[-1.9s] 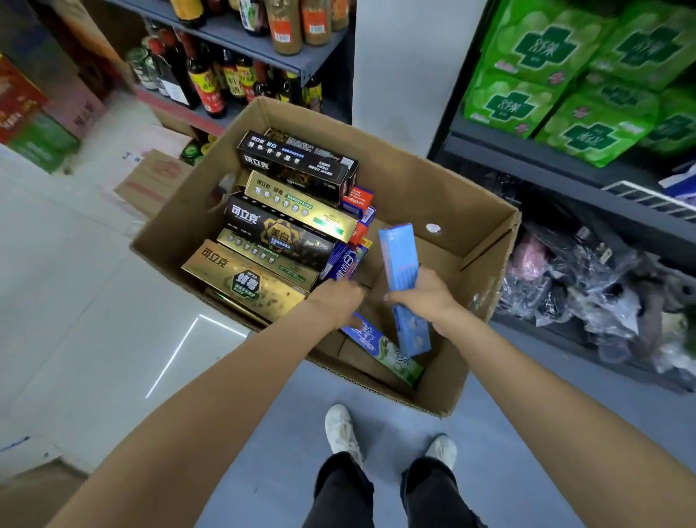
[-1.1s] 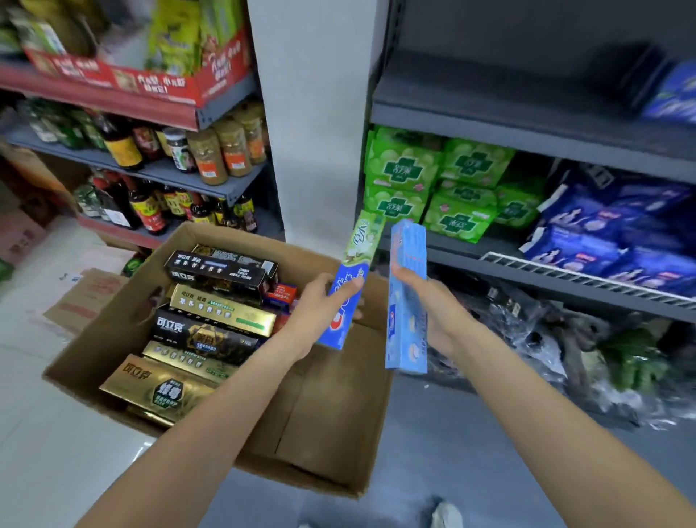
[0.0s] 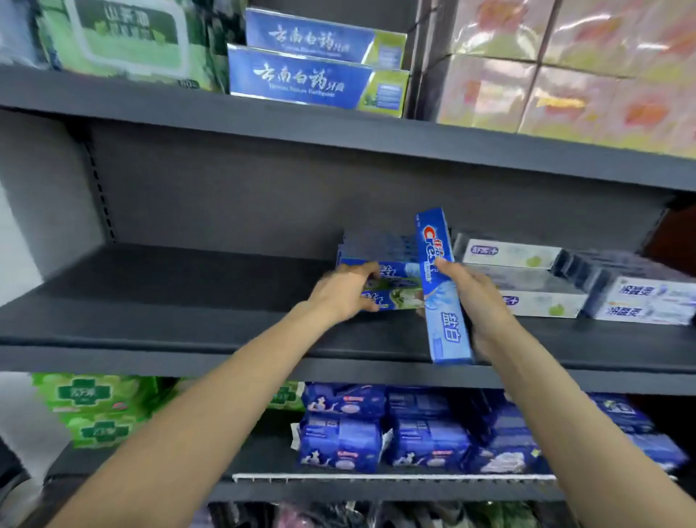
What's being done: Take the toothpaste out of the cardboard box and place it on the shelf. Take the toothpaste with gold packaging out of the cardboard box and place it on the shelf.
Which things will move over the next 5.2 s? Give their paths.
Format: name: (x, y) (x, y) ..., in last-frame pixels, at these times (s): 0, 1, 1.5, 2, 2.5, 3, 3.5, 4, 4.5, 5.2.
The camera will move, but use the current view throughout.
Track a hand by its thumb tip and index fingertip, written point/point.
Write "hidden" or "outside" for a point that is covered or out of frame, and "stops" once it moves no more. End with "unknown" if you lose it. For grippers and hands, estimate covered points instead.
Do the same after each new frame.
light blue Crest toothpaste box: (443, 285) (400, 264) (396, 276) (398, 279) (405, 279) stops
black toothpaste box: outside outside outside outside outside outside outside outside outside (146, 344)
gold toothpaste box: outside outside outside outside outside outside outside outside outside (257, 360)
left hand: (377, 305)/(375, 274) (338, 255)/(341, 262) (353, 253)/(346, 253) (343, 265)/(338, 255) (184, 434)/(188, 422) outside outside outside outside (135, 350)/(112, 338)
right hand: (431, 262)/(426, 275) (398, 255)/(383, 236) (390, 272)/(380, 257) (371, 273)/(371, 258) (225, 434)/(217, 426) outside outside outside outside (252, 339)/(254, 346)

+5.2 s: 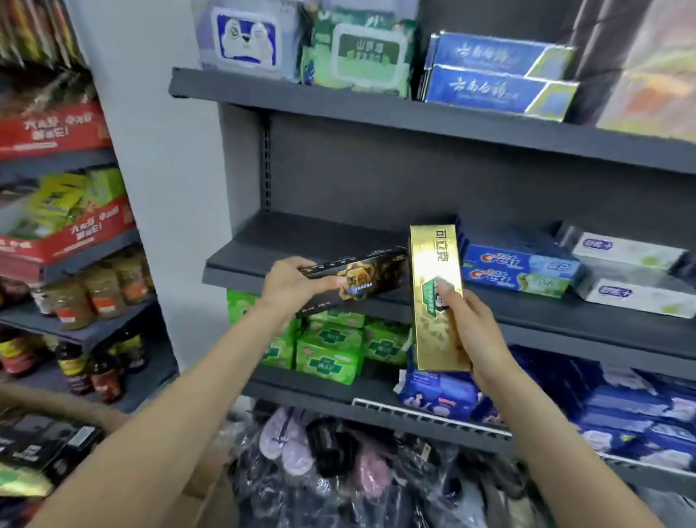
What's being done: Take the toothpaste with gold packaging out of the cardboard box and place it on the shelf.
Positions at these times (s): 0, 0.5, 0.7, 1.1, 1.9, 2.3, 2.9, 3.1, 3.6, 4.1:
black toothpaste box: (352, 279) (397, 231) (406, 228) (409, 228) (399, 229) stops
gold toothpaste box: (438, 297) (481, 253) (483, 241) (475, 221) (407, 205) (406, 211) (411, 211) (407, 206) stops
left hand: (347, 281)/(326, 273) (399, 225)/(377, 215) (402, 225)/(387, 214) (397, 216)/(376, 191) (362, 189)/(366, 207) (365, 188)/(369, 205) (372, 210)/(370, 207) (367, 219)/(371, 214) (278, 362)/(278, 367) outside/(1, 493)
right hand: (440, 281)/(433, 288) (477, 228)/(477, 244) (483, 218)/(486, 223) (470, 197)/(474, 200) (407, 198)/(400, 176) (408, 201)/(401, 182) (406, 213)/(406, 184) (399, 223)/(396, 207) (303, 367)/(294, 364) (48, 499)/(46, 484)

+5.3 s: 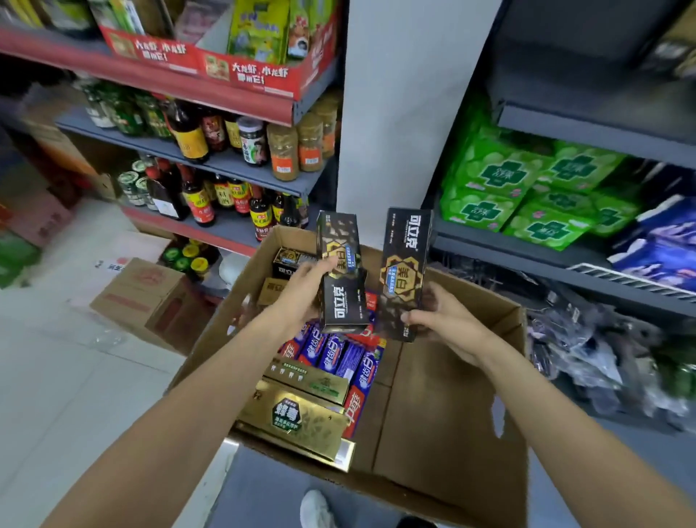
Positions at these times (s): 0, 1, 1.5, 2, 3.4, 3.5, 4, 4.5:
black toothpaste box: (341, 270) outside outside (695, 75) (680, 60) (680, 60) (680, 60) hidden
black toothpaste box: (402, 274) outside outside outside outside outside outside outside
left hand: (340, 256)/(335, 266) outside outside outside outside outside outside (489, 325)/(481, 321)
right hand: (398, 319)/(404, 290) outside outside outside outside outside outside (542, 323)/(523, 325)

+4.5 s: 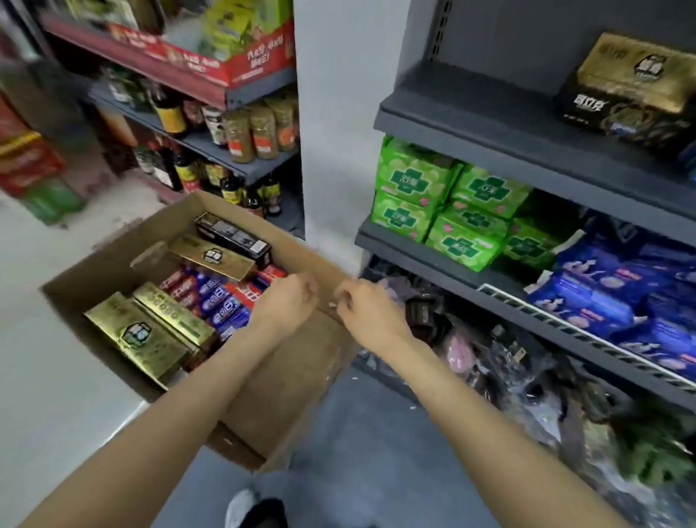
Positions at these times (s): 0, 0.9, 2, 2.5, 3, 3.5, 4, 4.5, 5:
gold toothpaste box: (212, 257) (191, 245) (350, 202) (577, 147) (616, 45) (649, 36) (606, 28) (610, 38) (656, 51)
black toothpaste box: (233, 236) (224, 232) (403, 225) (654, 184) (674, 95) (679, 69) (658, 89) (630, 118) (632, 129)
left hand: (311, 293)/(314, 292) (202, 271)/(221, 246) (373, 202)/(376, 207) (595, 132)/(558, 139) (643, 27)/(595, 44) (672, 16)/(623, 49) (624, 7)/(577, 39) (623, 25)/(590, 41) (652, 89)/(637, 34)
right hand: (345, 296)/(335, 297) (254, 248)/(259, 237) (389, 213)/(396, 229) (667, 182)/(673, 187) (684, 94)/outside (666, 47)/(637, 68) (654, 93)/(656, 59) (651, 126)/(635, 91) outside/(681, 38)

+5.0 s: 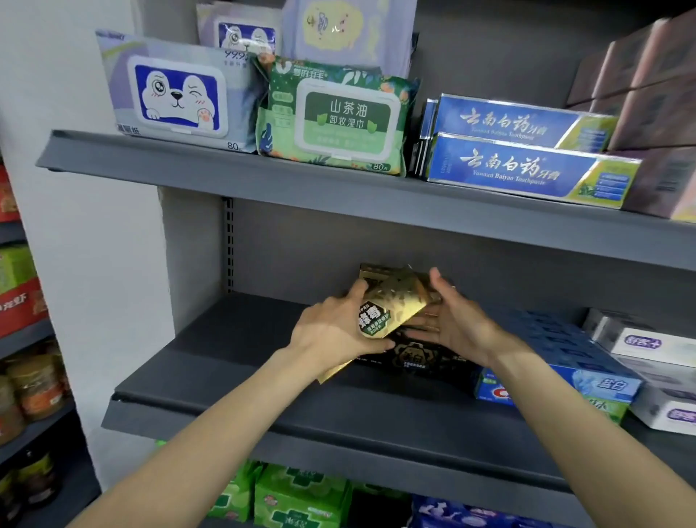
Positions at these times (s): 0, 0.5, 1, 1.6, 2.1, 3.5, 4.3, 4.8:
gold toothpaste box: (375, 319) (409, 297) (415, 298) (409, 301) (413, 295) stops
left hand: (395, 341)/(366, 291) (387, 320)/(369, 276) (404, 303)/(384, 275) (387, 301)/(388, 279) outside unknown
right hand: (425, 273)/(402, 288) (440, 305)/(437, 285) (447, 292)/(459, 267) (428, 313)/(422, 293) outside outside outside outside

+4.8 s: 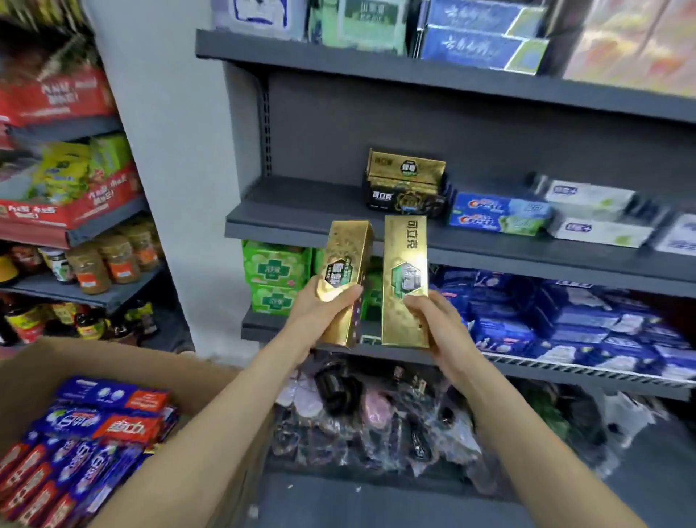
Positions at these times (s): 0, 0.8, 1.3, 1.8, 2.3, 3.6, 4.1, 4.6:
gold toothpaste box: (345, 283) (398, 169) (392, 165) (399, 167) (402, 178) (406, 165) stops
gold toothpaste box: (406, 281) (462, 159) (453, 144) (447, 141) (440, 145) (406, 166) (409, 167) (412, 180)
left hand: (367, 287)/(345, 280) (394, 184)/(387, 147) (404, 146)/(404, 164) (400, 152)/(401, 152) (398, 169)/(398, 155) (390, 174)/(376, 151) (380, 175)/(380, 153) (346, 288)/(348, 281)
right hand: (402, 300)/(400, 298) (459, 178)/(461, 177) (451, 156)/(451, 158) (444, 149)/(448, 151) (438, 157)/(441, 159) (424, 175)/(419, 153) (423, 179)/(421, 162) (365, 288)/(354, 280)

